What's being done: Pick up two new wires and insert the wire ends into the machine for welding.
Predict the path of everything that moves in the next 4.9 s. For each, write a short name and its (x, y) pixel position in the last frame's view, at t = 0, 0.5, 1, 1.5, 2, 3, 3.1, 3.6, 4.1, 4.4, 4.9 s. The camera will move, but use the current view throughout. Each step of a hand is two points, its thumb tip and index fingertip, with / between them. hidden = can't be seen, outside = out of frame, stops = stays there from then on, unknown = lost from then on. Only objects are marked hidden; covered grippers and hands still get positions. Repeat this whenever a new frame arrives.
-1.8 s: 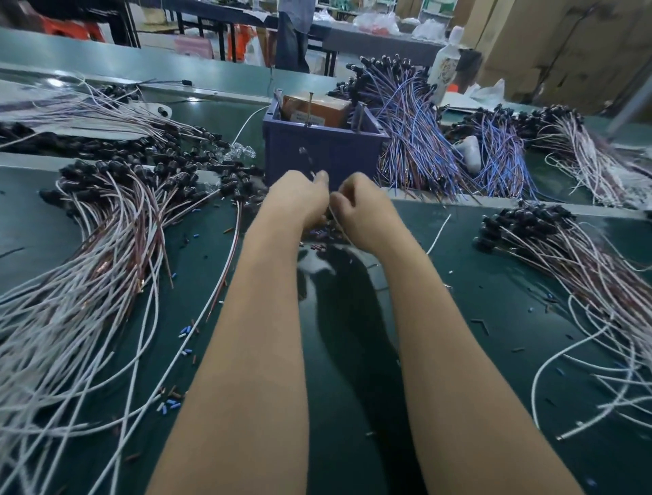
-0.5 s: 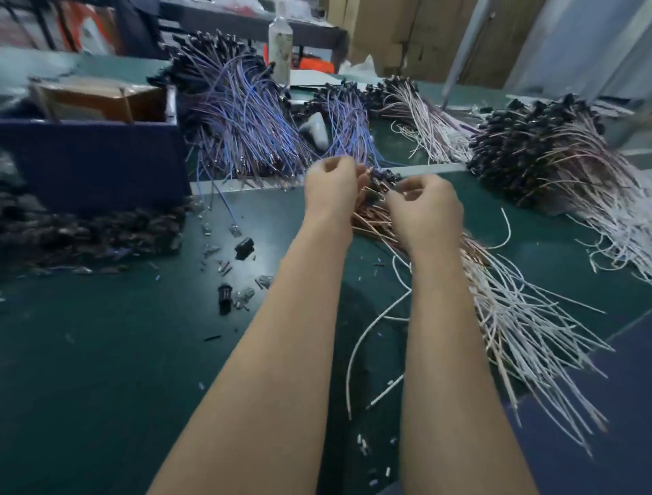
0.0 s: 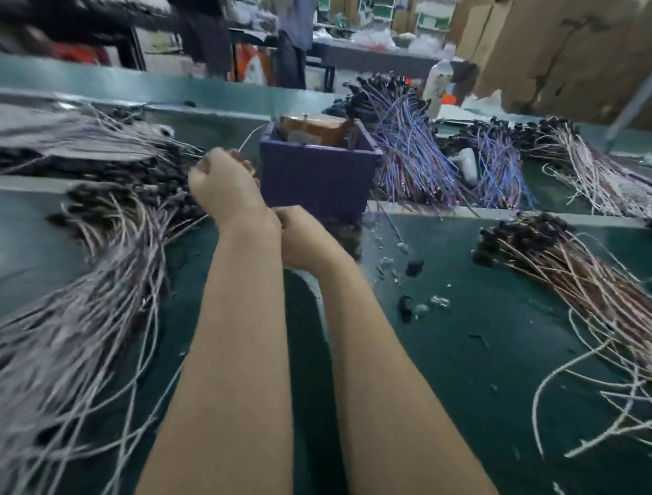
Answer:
white and brown wire pair with black bulb socket: hidden hidden (336, 173) (337, 269) (319, 265) (375, 261) (378, 263) (362, 285) (360, 287) (359, 286) (387, 271)
left hand: (229, 161)/(233, 152) (240, 132)/(258, 136) (304, 146)/(327, 151) (343, 216)/(352, 237) (344, 232)/(348, 251) (294, 188)/(294, 181) (300, 186)/(302, 180) (320, 181)/(310, 179) (318, 176)/(304, 173) (322, 184)/(319, 191) (314, 184)/(310, 194)
right hand: (262, 232)/(256, 238) (268, 213)/(271, 218) (370, 195)/(365, 204) (351, 169)/(334, 189) (353, 186)/(341, 186) (398, 185)/(382, 172) (395, 190)/(378, 188) (364, 210)/(359, 222) (363, 210)/(357, 215) (365, 207)/(356, 206) (286, 262)/(287, 255)

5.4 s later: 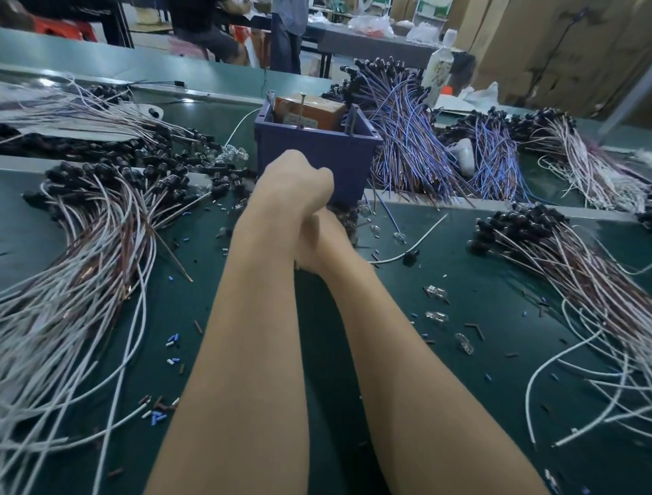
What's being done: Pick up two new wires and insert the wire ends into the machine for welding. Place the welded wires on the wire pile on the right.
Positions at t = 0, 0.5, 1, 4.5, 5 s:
white and brown wire pair with black bulb socket: (385, 260) (377, 199) outside hidden hidden
white and brown wire pair with black bulb socket: hidden hidden hidden (210, 156) (238, 208)
left hand: (316, 175)/(307, 188) (364, 97)/(382, 128) (640, 96)/outside (166, 118)/(175, 108) (239, 118)/(255, 125)
right hand: (289, 224)/(290, 208) (369, 161)/(364, 176) outside (205, 162)/(194, 164) unknown

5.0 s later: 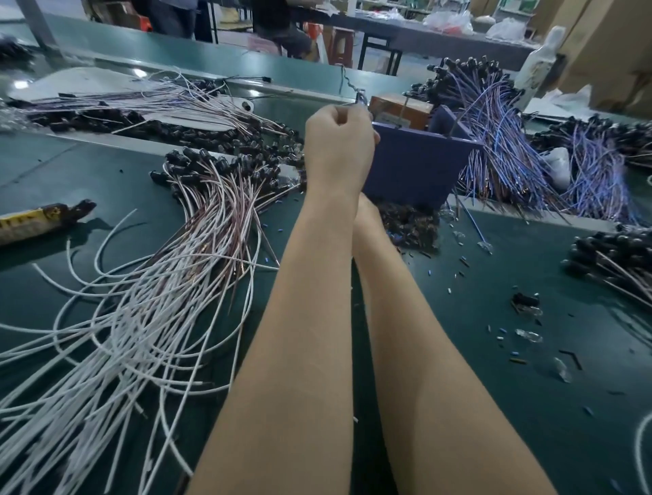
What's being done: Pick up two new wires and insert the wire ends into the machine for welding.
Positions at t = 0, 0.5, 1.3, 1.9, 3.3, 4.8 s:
white and brown wire pair with black bulb socket: (338, 201) (353, 248) (420, 155) (413, 193) (450, 258) (419, 271)
left hand: (356, 116)/(373, 123) (376, 125)/(387, 144) (457, 179)/(468, 200) (436, 220)/(444, 243) (417, 220)/(423, 245) (379, 173)/(400, 182)

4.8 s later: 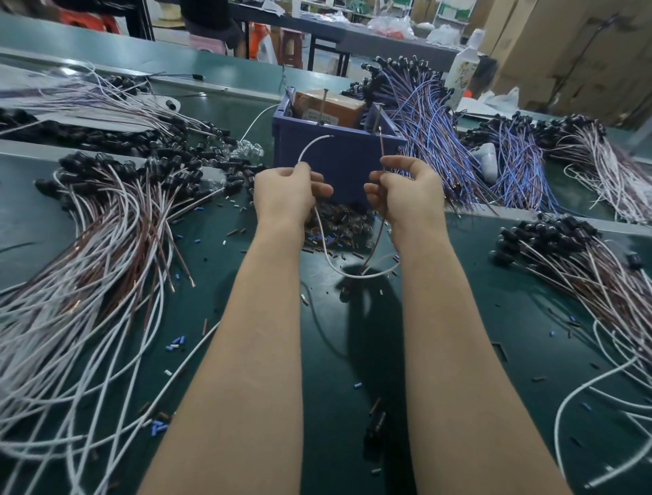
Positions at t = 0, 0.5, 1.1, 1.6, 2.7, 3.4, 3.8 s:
white and brown wire pair with black bulb socket: (351, 274) (354, 272) (355, 269) (356, 267) (356, 265) (355, 251) (400, 172)
left hand: (302, 173)/(323, 181) (304, 155)/(325, 168) (298, 155)/(318, 164) (307, 170)/(321, 165) (303, 167)/(322, 164) (357, 132)/(374, 137) (390, 195)/(399, 205)
right hand: (384, 179)/(381, 162) (389, 179)/(383, 158) (386, 179)/(380, 157) (389, 177)/(381, 155) (387, 185)/(381, 159) (335, 187)/(334, 196) (469, 134)/(455, 124)

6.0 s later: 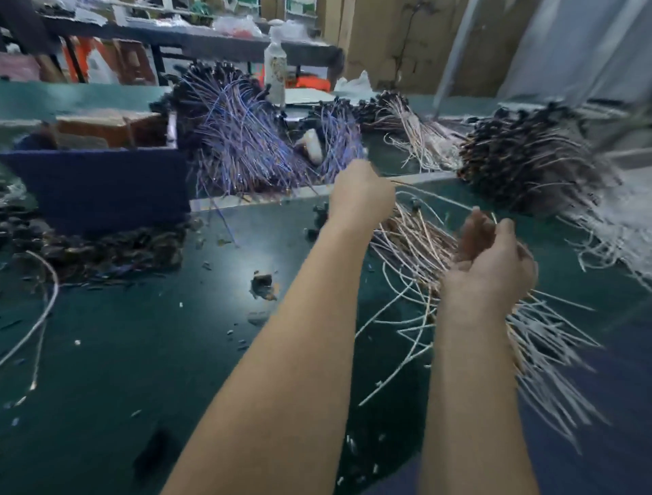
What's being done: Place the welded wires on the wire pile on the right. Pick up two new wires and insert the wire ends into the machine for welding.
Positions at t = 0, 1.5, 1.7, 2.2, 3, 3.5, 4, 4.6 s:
white and brown wire pair with black bulb socket: hidden hidden hidden (71, 176) (116, 257) (137, 240) (109, 319) (136, 280)
left hand: (373, 179)/(371, 180) outside outside (84, 170)/(105, 177) (71, 140)/(94, 166) (129, 251)/(141, 264) (44, 148)/(63, 163) (55, 192)/(82, 209)
right hand: (499, 219)/(495, 227) (63, 271)/(55, 277) (29, 222)/(26, 223) (162, 175)/(144, 176) (83, 147)/(71, 160) (140, 168)/(115, 170) (94, 202)/(84, 216) (174, 178)/(161, 181)

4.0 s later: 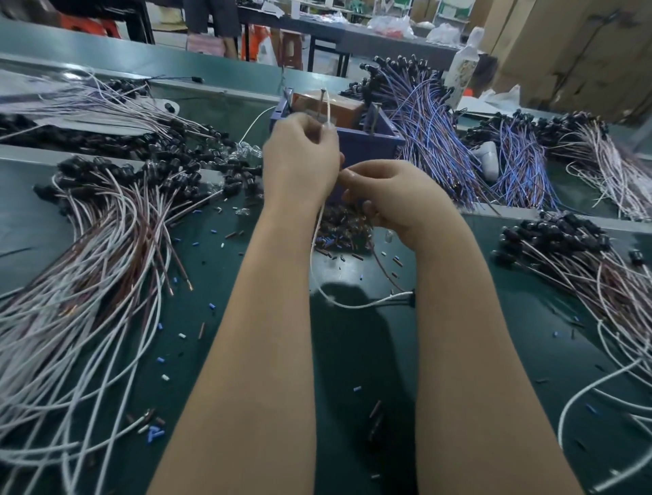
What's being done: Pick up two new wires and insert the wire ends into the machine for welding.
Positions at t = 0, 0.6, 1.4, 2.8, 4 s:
white and brown wire pair with black bulb socket: (321, 286) (343, 256) (346, 263) (379, 264) (582, 173)
left hand: (326, 121)/(334, 136) (316, 161)/(330, 181) (318, 175)/(326, 180) (370, 215)/(369, 237) (556, 30)/(577, 52)
right hand: (340, 176)/(331, 187) (401, 168)/(392, 169) (389, 174)/(387, 153) (376, 232)/(389, 226) (581, 96)/(545, 126)

